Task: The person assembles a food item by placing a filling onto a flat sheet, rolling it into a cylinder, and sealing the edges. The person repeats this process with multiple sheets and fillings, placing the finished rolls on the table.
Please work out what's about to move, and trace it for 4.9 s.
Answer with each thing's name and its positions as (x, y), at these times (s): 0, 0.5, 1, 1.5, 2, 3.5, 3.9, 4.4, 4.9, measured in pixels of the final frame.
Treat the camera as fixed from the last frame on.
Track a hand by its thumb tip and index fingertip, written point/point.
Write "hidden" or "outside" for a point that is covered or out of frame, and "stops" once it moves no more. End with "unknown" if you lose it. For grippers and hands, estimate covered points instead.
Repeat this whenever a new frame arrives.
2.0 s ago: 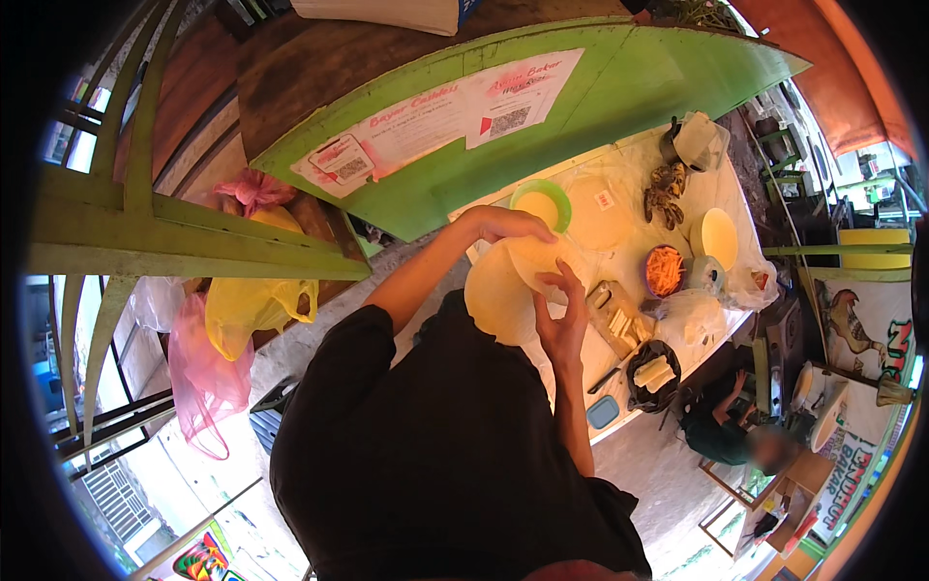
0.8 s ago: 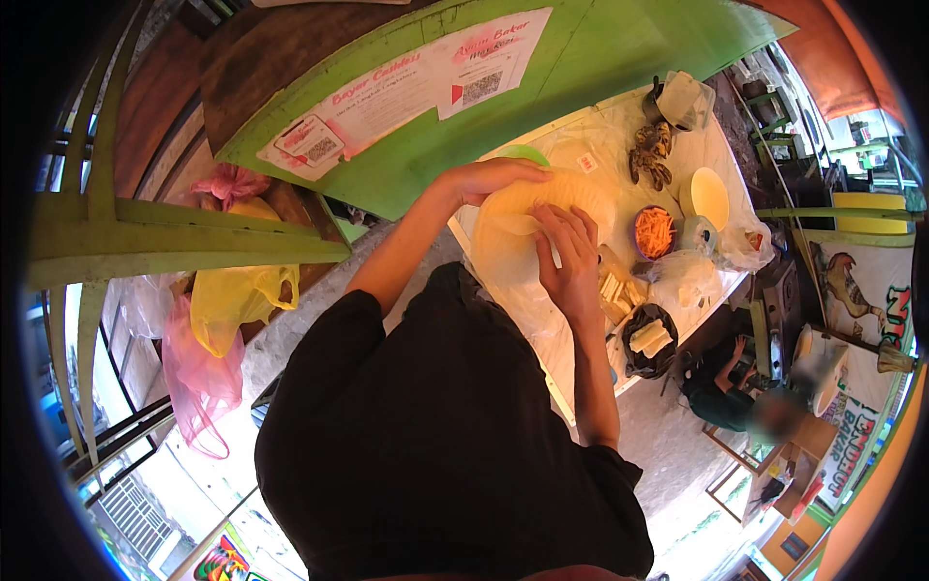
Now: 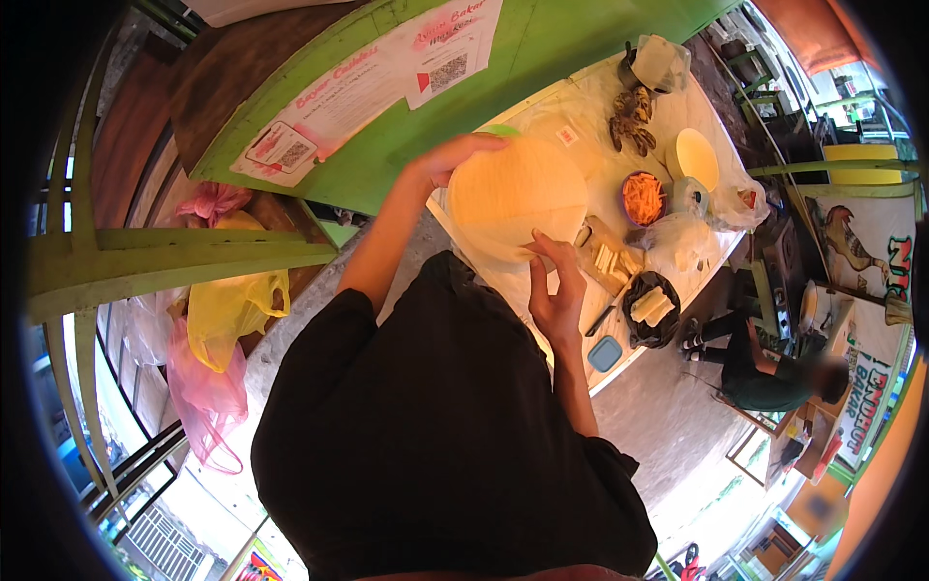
stack of round spring roll wrappers: (515, 192) (509, 187) (517, 185) (524, 180) (554, 179) (577, 155) stops
single thin round wrapper: (520, 215) (522, 227) (544, 240) (575, 254) (626, 266) (596, 266) (565, 270) (544, 263) (536, 256)
left hand: (508, 139)/(519, 151) (489, 132)/(505, 145) (492, 131)/(509, 144) (494, 128)/(513, 139) (518, 135)/(538, 143) (577, 247)/(588, 227) (563, 263)/(568, 250) (527, 254)/(528, 245) (522, 230)/(515, 236)
right hand: (535, 258)/(535, 233) (546, 273)/(550, 247) (582, 286)/(596, 257) (630, 296)/(654, 267) (676, 305)/(703, 283) (619, 262)/(629, 239) (594, 255)/(600, 234) (553, 274)/(567, 257) (552, 282)/(569, 263)

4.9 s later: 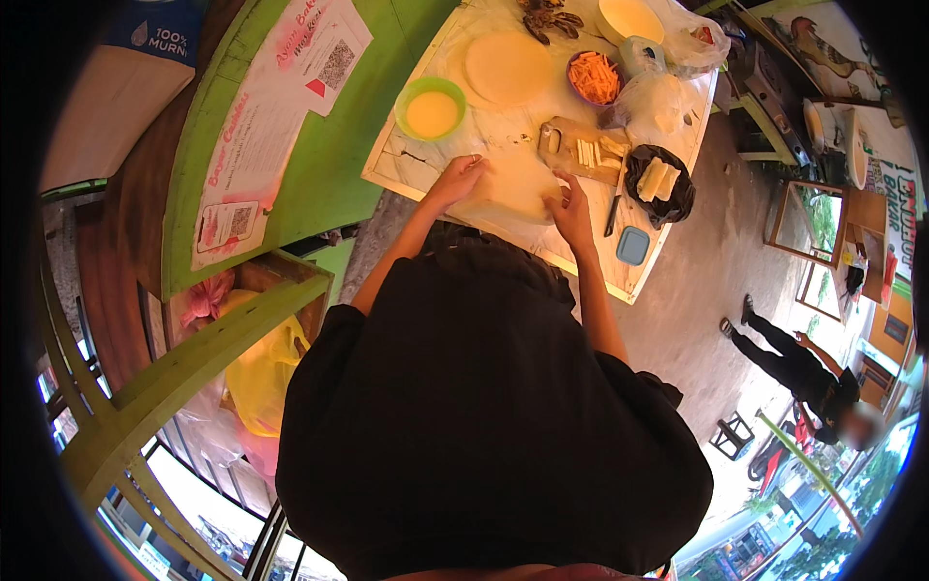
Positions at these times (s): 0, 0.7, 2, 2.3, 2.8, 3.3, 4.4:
left hand: (489, 165)/(486, 174) (469, 184)/(462, 168) (461, 199)/(460, 184) (472, 202)/(473, 158) (468, 220)/(470, 158) (471, 218)/(482, 161) (483, 179)/(480, 159)
right hand: (545, 200)/(552, 174) (542, 196)/(554, 171) (542, 193)/(555, 169) (539, 198)/(559, 167) (535, 216)/(551, 170) (526, 209)/(547, 168) (541, 175)/(549, 146)

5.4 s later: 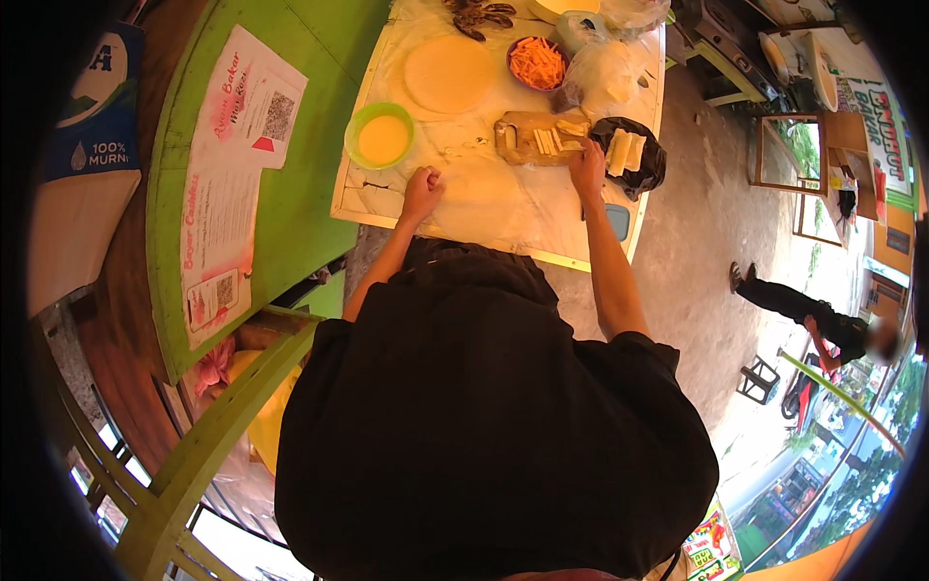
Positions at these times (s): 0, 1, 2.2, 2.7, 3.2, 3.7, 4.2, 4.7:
yellow banana slice: hidden (571, 140) (471, 198) stops
left hand: (443, 186)/(437, 177) (442, 186)/(436, 178) (440, 187)/(436, 174) (455, 223)/(461, 190) (452, 219)/(458, 188) (456, 218)/(460, 189) stops
right hand: (577, 152)/(580, 139) (572, 166)/(567, 143) (482, 188)/(492, 184) (484, 213)/(484, 188) (484, 210)/(482, 186) (487, 210)/(482, 188) (487, 212)/(484, 187) (494, 209)/(491, 183)

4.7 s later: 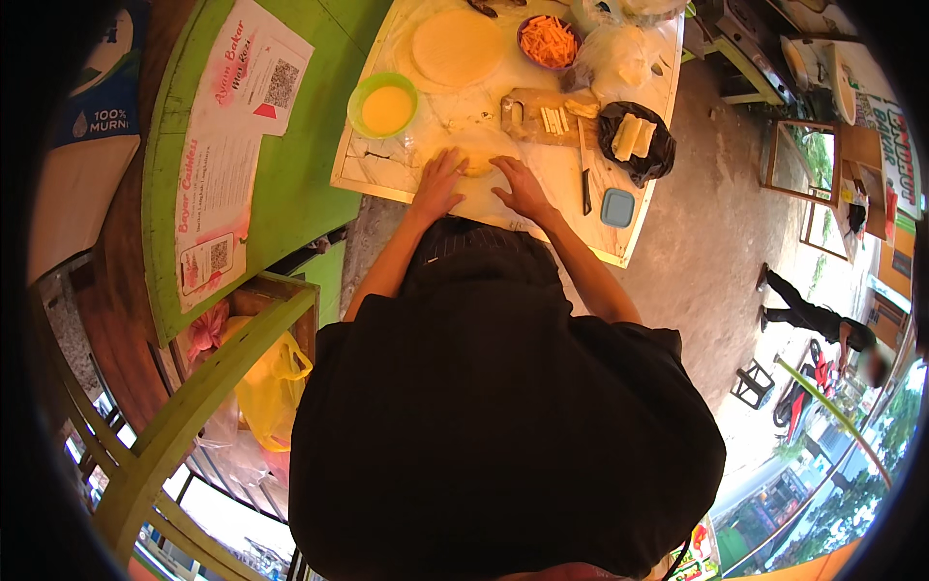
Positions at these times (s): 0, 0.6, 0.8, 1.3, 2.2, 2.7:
yellow banana slice: hidden (582, 112) (574, 114) (572, 113) (471, 160) (472, 163)
left hand: (462, 197)/(467, 161) (463, 204)/(456, 157) (461, 203)/(454, 157) (461, 198)/(455, 152) (463, 172)/(465, 162) (466, 178)/(469, 164)
right hand: (496, 185)/(495, 158) (579, 114)/(579, 109) (570, 124)/(571, 118) (564, 127)/(575, 117) (483, 166)/(475, 148) (481, 175)/(477, 155)

